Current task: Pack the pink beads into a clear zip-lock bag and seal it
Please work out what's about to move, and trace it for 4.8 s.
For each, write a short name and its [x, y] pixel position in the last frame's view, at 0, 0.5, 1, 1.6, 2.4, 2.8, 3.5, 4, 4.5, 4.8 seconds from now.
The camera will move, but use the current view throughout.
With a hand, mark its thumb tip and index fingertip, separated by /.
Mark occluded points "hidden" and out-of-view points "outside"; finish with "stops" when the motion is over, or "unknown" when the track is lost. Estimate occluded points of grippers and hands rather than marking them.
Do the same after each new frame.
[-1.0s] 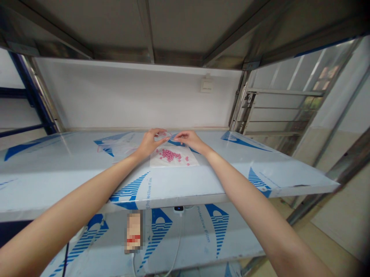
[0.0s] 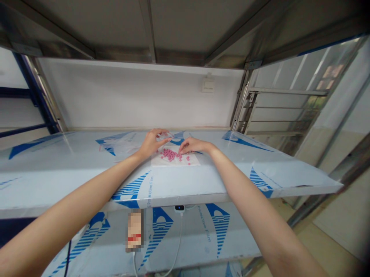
right hand: [181, 154]/[179, 154] [177, 137]/[176, 138] [171, 137]/[170, 137] [177, 130]/[177, 131] [174, 152]/[172, 152] [173, 151]/[172, 151] [174, 138]/[174, 138] [173, 140]/[175, 140] [171, 152]/[171, 152] [174, 136]/[173, 137]

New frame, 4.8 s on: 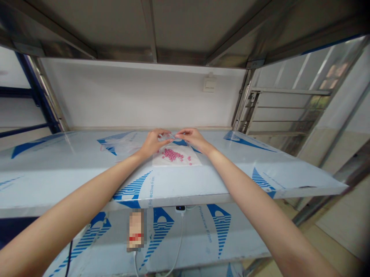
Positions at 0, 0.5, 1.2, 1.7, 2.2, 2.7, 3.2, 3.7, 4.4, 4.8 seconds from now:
left hand: [174, 140]/[172, 135] [173, 140]/[172, 135] [172, 139]/[171, 135] [172, 139]/[171, 134] [172, 140]/[171, 134] [175, 142]/[173, 135] [173, 140]/[172, 128] [163, 129]/[164, 130] stops
right hand: [175, 136]/[175, 137] [178, 134]/[177, 135] [175, 151]/[173, 151] [174, 152]/[172, 152] [175, 146]/[174, 146] [173, 136]/[172, 136] [170, 140]/[170, 138] [173, 133]/[173, 134] [176, 130]/[177, 132] [173, 132]/[174, 132]

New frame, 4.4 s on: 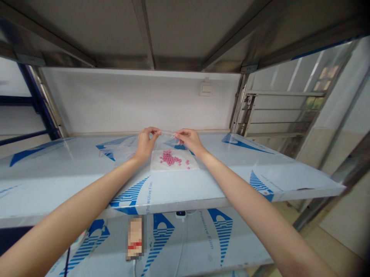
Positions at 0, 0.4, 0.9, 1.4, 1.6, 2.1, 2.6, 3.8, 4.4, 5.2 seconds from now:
small clear zip-lock bag: [168, 141] [167, 141] [169, 141] [170, 142] [171, 142] [172, 143] [173, 143] [174, 142] [182, 145] [187, 142]
left hand: [161, 132]/[161, 134] [163, 133]/[163, 134] [167, 135]/[166, 135] [168, 136]/[167, 136] [168, 136]/[167, 137] [171, 139]/[172, 140] [169, 138]/[169, 146] [165, 137]/[170, 137] [143, 151]/[138, 151] [135, 135]/[138, 137]
right hand: [174, 134]/[175, 137] [170, 137]/[172, 136] [171, 136]/[171, 137] [171, 136]/[171, 138] [171, 136]/[171, 138] [170, 137]/[171, 138] [169, 138]/[172, 140] [178, 131]/[178, 134] [185, 143]/[185, 142] [187, 139]/[186, 134]

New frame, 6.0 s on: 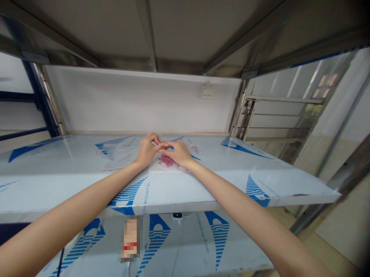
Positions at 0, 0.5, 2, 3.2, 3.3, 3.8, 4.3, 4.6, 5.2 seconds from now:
small clear zip-lock bag: [159, 148] [162, 149] [168, 145] [169, 146] [169, 146] [158, 138] stops
left hand: [167, 142]/[158, 147] [166, 141]/[161, 147] [166, 147]/[166, 150] [170, 152]/[174, 138] [169, 149]/[172, 137] [161, 139]/[159, 130] stops
right hand: [158, 152]/[158, 147] [163, 147]/[161, 151] [170, 144]/[166, 139] [167, 142]/[167, 140] [167, 141]/[167, 137] [172, 148]/[169, 147] [170, 154]/[167, 154] stops

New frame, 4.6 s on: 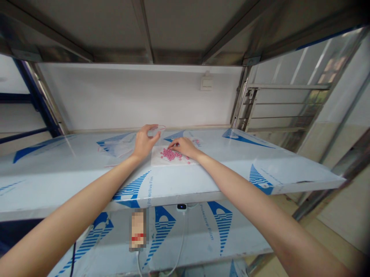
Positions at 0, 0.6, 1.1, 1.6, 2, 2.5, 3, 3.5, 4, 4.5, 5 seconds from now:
small clear zip-lock bag: [158, 134] [157, 134] [158, 134] [162, 136] [164, 138] [162, 137] [161, 138] [164, 139] stops
left hand: [159, 132]/[158, 126] [159, 133]/[158, 127] [159, 133]/[159, 128] [164, 136]/[162, 128] [168, 139]/[168, 131] [165, 137]/[165, 131] [164, 137]/[164, 131] [165, 139]/[166, 133] stops
right hand: [170, 148]/[168, 148] [171, 149]/[169, 149] [170, 150]/[169, 150] [172, 135]/[172, 135] [170, 133]/[170, 133] [173, 144]/[171, 144] [172, 151]/[171, 150] [172, 133]/[172, 133] [172, 132]/[171, 132] [167, 138]/[167, 138] [168, 137]/[167, 138]

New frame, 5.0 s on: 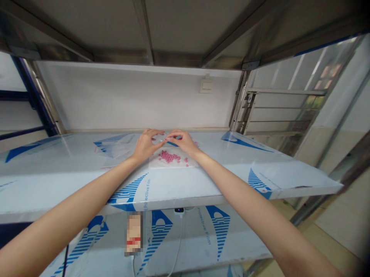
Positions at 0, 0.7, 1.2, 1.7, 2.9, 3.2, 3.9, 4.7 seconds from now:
right hand: [166, 139]/[165, 139] [175, 130]/[172, 127] [169, 151]/[165, 151] [169, 146]/[169, 146] [174, 155]/[172, 154] [174, 154]/[173, 153] [169, 139]/[168, 139] [176, 156]/[175, 154]

